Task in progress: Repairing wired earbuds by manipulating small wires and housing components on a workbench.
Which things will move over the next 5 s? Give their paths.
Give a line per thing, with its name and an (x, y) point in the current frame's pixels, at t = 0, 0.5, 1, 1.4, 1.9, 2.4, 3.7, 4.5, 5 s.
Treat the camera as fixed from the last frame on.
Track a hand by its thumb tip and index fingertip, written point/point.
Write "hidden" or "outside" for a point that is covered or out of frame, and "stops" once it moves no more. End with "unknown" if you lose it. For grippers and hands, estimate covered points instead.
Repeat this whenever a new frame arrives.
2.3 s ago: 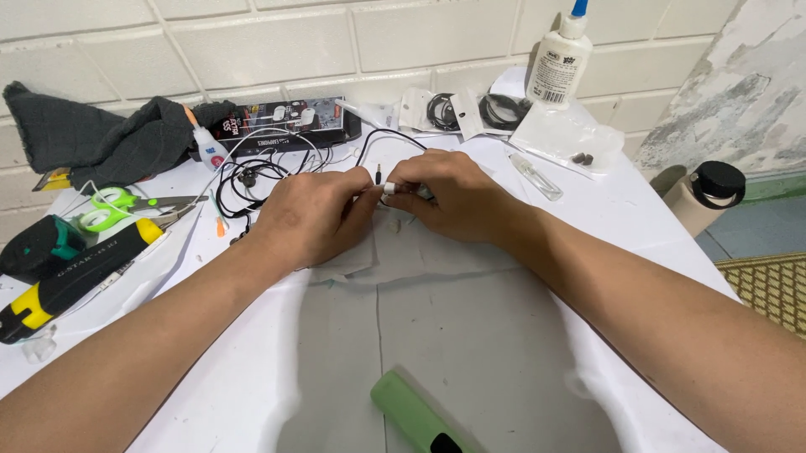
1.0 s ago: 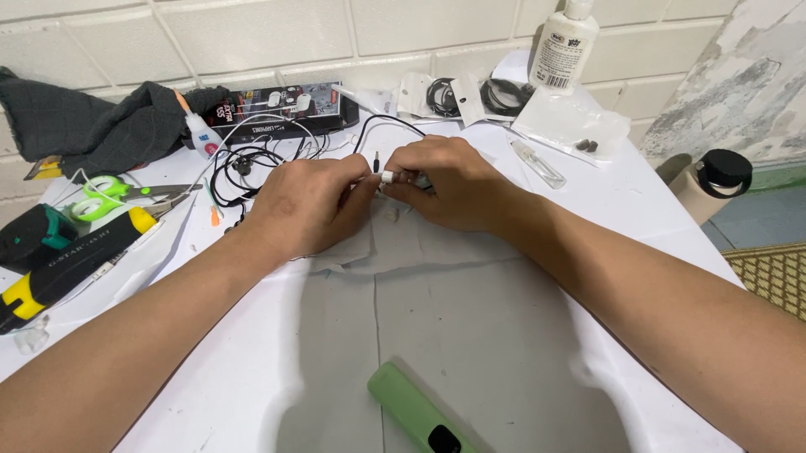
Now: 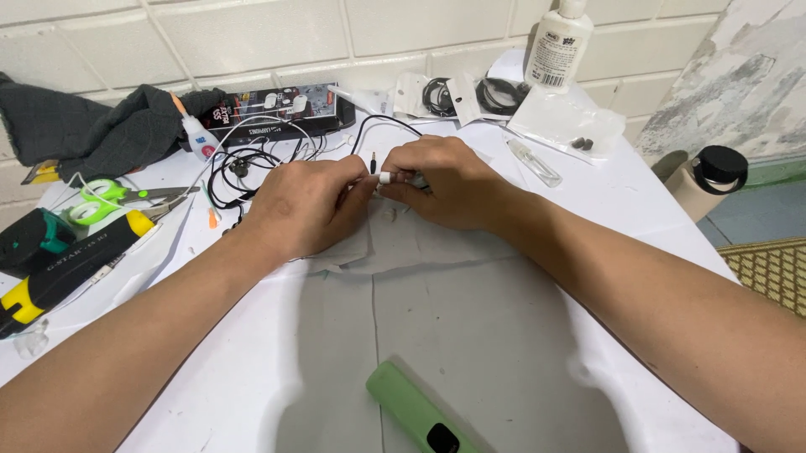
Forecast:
white wired earbud: (384, 179) (380, 169) (377, 168) (374, 166) (373, 168) (372, 167) (375, 173) (375, 183) (376, 182)
left hand: (360, 179)/(356, 195) (360, 173)/(349, 193) (357, 171)/(343, 198) (357, 172)/(340, 203) (356, 172)/(341, 201) (355, 169)/(340, 198) (359, 174)/(350, 196) (363, 179)/(353, 202) (364, 178)/(348, 205)
right hand: (384, 184)/(397, 188) (384, 178)/(395, 183) (377, 172)/(392, 185) (376, 167)/(391, 186) (378, 165)/(384, 183) (375, 166)/(378, 183) (382, 176)/(363, 163) (381, 187)/(370, 174) (381, 187)/(374, 177)

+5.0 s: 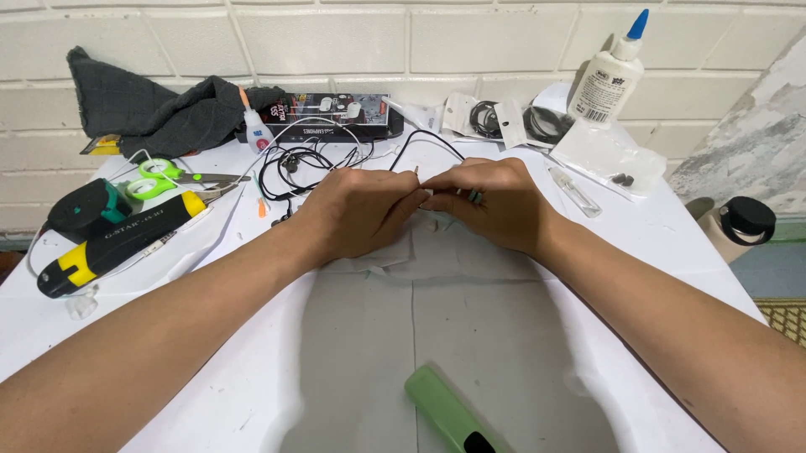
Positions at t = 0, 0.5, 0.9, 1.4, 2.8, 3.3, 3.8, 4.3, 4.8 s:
right hand: (431, 198)/(426, 188) (430, 204)/(423, 192) (428, 205)/(424, 194) (430, 204)/(423, 194) (429, 210)/(423, 194) stops

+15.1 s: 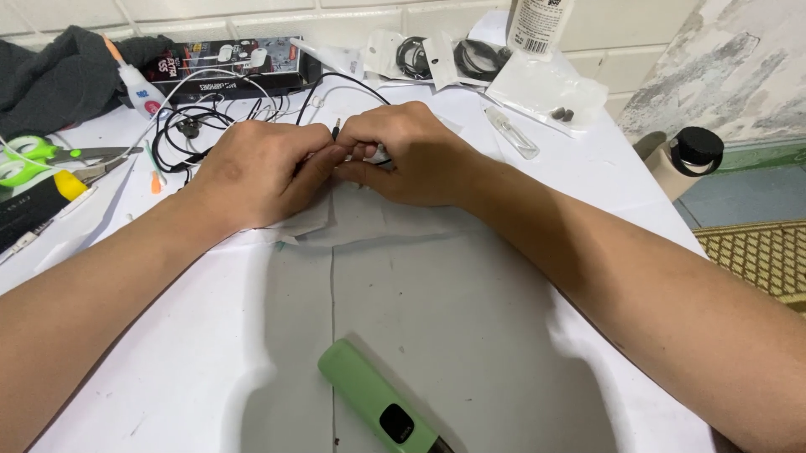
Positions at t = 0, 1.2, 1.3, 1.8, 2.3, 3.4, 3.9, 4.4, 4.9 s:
right hand: (340, 166)/(346, 161) (341, 161)/(347, 161) (343, 161)/(347, 162) (346, 160)/(355, 159) (339, 157)/(337, 149) (348, 155)/(328, 143) (344, 156)/(322, 142) (342, 152)/(325, 137) (341, 149)/(322, 135)

